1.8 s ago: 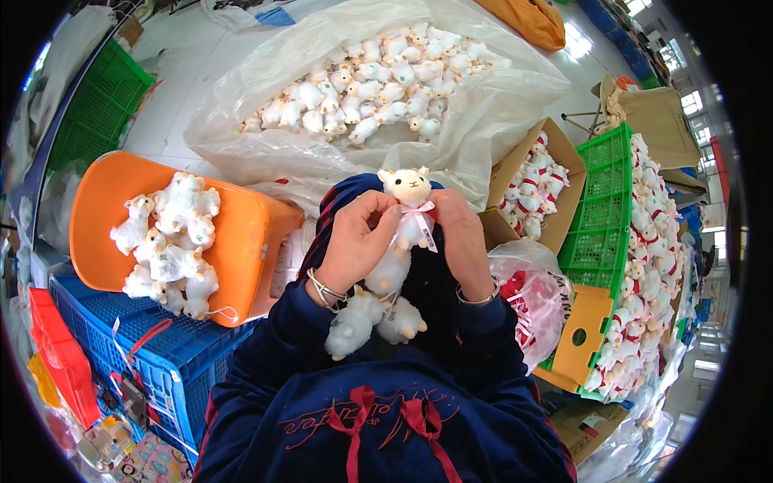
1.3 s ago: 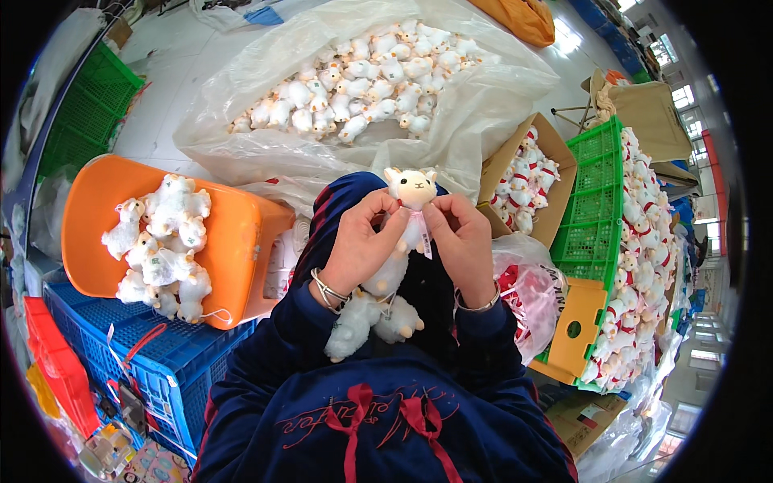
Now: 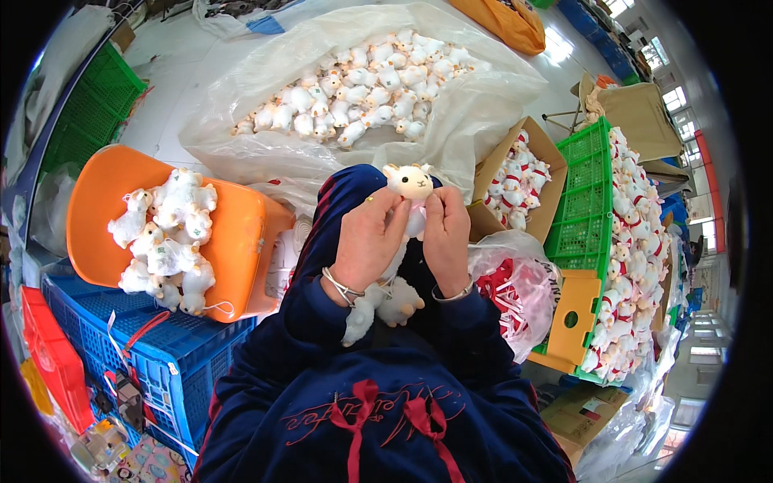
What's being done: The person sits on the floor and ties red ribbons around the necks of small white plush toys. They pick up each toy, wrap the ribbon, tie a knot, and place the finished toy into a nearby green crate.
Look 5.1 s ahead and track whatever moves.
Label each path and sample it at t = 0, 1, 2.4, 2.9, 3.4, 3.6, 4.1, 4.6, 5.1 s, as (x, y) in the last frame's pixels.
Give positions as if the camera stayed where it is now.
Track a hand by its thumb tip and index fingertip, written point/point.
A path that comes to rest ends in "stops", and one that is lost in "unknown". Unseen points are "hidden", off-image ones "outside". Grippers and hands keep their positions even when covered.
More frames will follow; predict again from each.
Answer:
white plush alpaca toy: (360, 316) (360, 316) (360, 316) (360, 316) (367, 295) (352, 289) (399, 232) (430, 199) (362, 186)
bunch of red and pink ribbons: hidden hidden (491, 307) (538, 282) (411, 337) (368, 332) (364, 310) stops
white cord loop: (387, 283) (387, 283) (387, 283) (387, 283) (371, 260) (359, 254) (378, 205) (344, 160) hidden
left hand: (405, 205)/(398, 210) (402, 221)/(395, 197) (360, 214)/(365, 216) (367, 279)/(367, 241) (367, 255)/(365, 211) (358, 253)/(362, 225) (386, 205)/(394, 194) (362, 170)/(360, 156) (365, 194)/(357, 178)
right hand: (430, 197)/(427, 204) (408, 233)/(421, 199) (485, 291)/(490, 289) (546, 284)/(542, 281) (447, 348)/(431, 328) (403, 363)/(384, 331) (409, 258)/(411, 212) (418, 199)/(437, 170) (401, 288)/(394, 280)

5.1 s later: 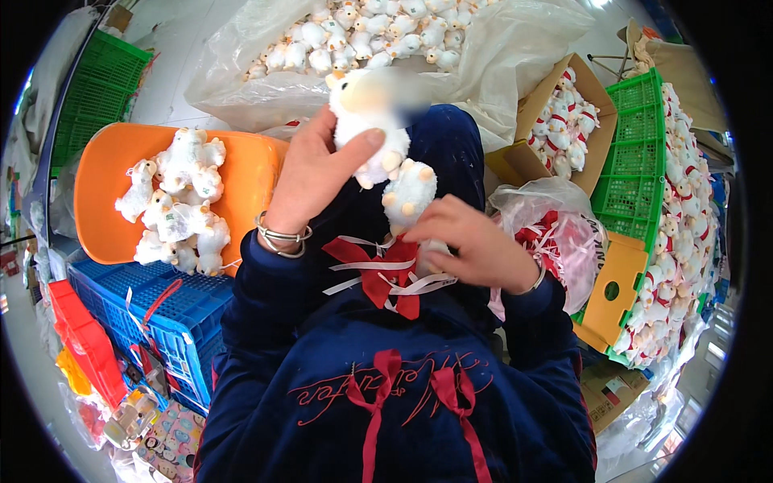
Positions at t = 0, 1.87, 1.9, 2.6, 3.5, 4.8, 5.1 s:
white plush alpaca toy: (368, 124) (432, 140) (432, 138) (427, 124) (415, 129) (430, 123) (422, 124)
pink printed ribbon: (405, 242) (399, 123) (399, 122) (458, 119) (428, 126) stops
left hand: (380, 133)/(371, 113) (431, 149)/(433, 123) (432, 148)/(432, 123) (426, 128)/(416, 114) (419, 134)/(398, 143) (416, 132)/(407, 131) (410, 128)/(402, 129)
right hand: (427, 245)/(420, 235) (441, 139)/(431, 128) (445, 138)/(436, 127) (452, 123)/(452, 123) (431, 128)/(436, 126) (437, 128)/(443, 122) (440, 126)/(440, 125)

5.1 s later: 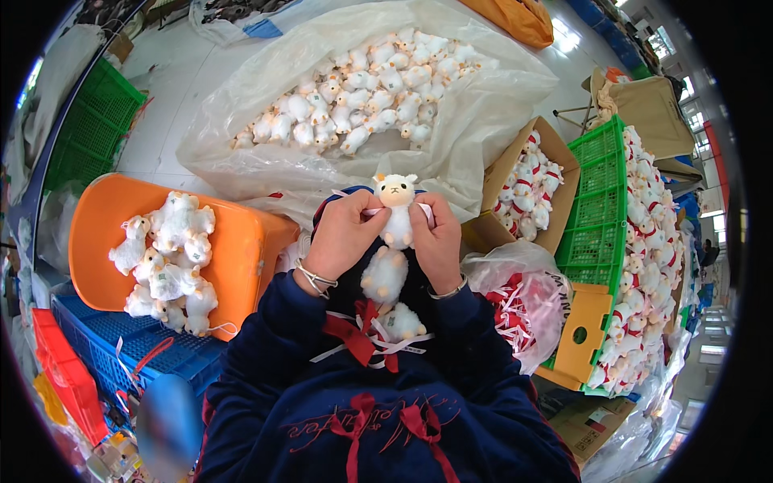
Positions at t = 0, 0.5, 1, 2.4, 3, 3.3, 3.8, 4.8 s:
white plush alpaca toy: (396, 210) (396, 228) stops
left hand: (386, 213)/(378, 214) (389, 218)/(386, 212) (398, 216)/(399, 207) (396, 207)/(397, 204) (407, 210)/(406, 202) (403, 213)/(397, 205) (400, 212)/(399, 206) (400, 210)/(404, 202)
right hand: (412, 210)/(412, 209) (410, 216)/(413, 216) (408, 214)/(411, 214) (412, 207)/(412, 206) (416, 187)/(410, 188) (449, 172)/(439, 166) (435, 220)/(430, 228) (441, 206)/(437, 206)

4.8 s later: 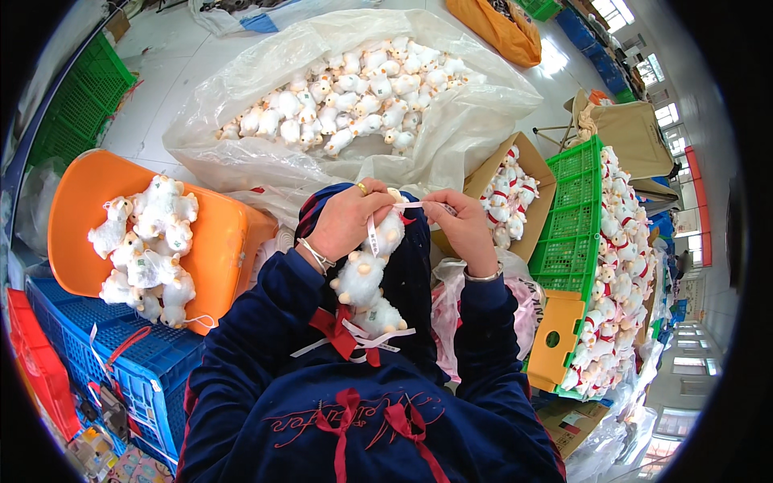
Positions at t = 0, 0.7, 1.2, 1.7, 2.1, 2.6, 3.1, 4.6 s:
white plush alpaca toy: (386, 226) (376, 229) (373, 229) (371, 230) (370, 231) (365, 232) (370, 232) (372, 230)
pink printed ribbon: (395, 208) (377, 210) (377, 211) (364, 207) (367, 204) (363, 200) (373, 203) (370, 202)
left hand: (386, 209)/(391, 201) (370, 207)/(371, 201) (366, 206)/(368, 201) (366, 204)/(368, 199) (364, 203)/(365, 198) (364, 201)/(361, 200) (370, 206)/(366, 205) (368, 206)/(367, 203)
right hand: (425, 208)/(421, 207) (388, 197)/(384, 213) (381, 193)/(379, 209) (373, 208)/(375, 221) (375, 214)/(375, 214) (366, 203)/(373, 197) (372, 208)/(374, 205) (383, 192)/(388, 216)

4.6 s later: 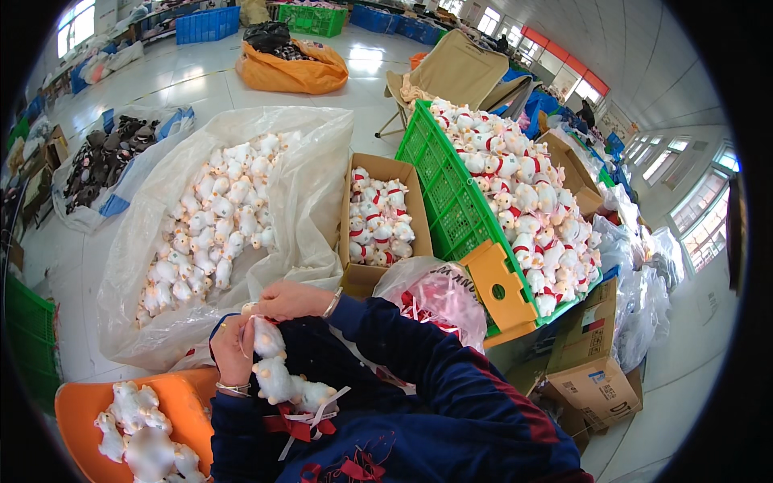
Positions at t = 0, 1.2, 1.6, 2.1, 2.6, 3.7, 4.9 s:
white plush alpaca toy: (266, 336) (268, 330) (271, 330) (270, 331) (273, 331) (277, 330) (284, 329)
pink printed ribbon: (250, 318) (257, 323) (258, 322) (268, 324) (274, 318) (275, 312) (281, 308)
left hand: (251, 321)/(249, 320) (250, 326)/(255, 319) (251, 322)/(260, 318) (253, 330)/(264, 330) (268, 325)/(272, 325) (273, 319)/(275, 311) (280, 315)/(281, 308)
right hand: (251, 305)/(271, 317) (273, 318)/(277, 308) (270, 316)/(272, 310) (272, 321)/(268, 312) (278, 320)/(276, 314) (276, 309)/(283, 307) (284, 308)/(285, 302)

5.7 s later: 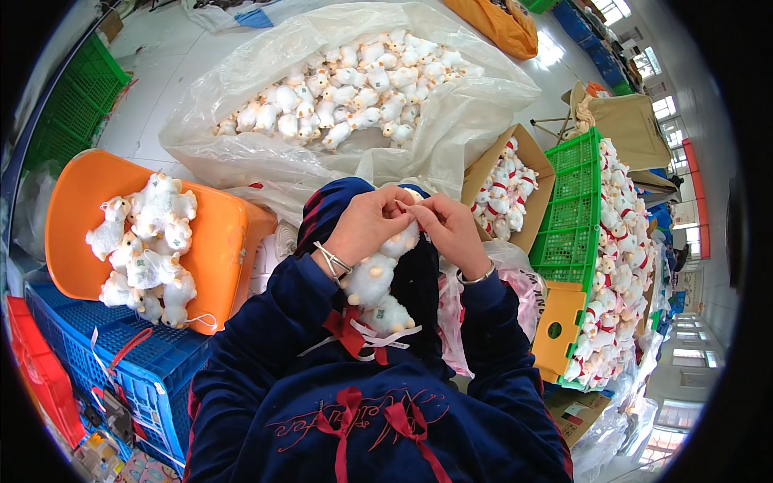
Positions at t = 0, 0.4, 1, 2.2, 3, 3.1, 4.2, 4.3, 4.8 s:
white plush alpaca toy: (401, 231) (401, 229) (385, 229) (403, 227) stops
pink printed ribbon: (405, 206) (415, 207) (386, 196) (424, 225) (417, 218) (417, 218) (417, 230) (416, 230) (418, 222)
left hand: (409, 216)/(408, 207) (406, 213)/(408, 205) (385, 207)/(387, 203) (408, 220)/(408, 214) stops
right hand: (417, 211)/(417, 210) (416, 212)/(415, 210) (400, 204)/(399, 202) (435, 213)/(424, 229) (415, 218)/(418, 228) (415, 220)/(419, 228) (414, 227)/(416, 231) (414, 228)/(417, 233) (422, 225)/(416, 216)

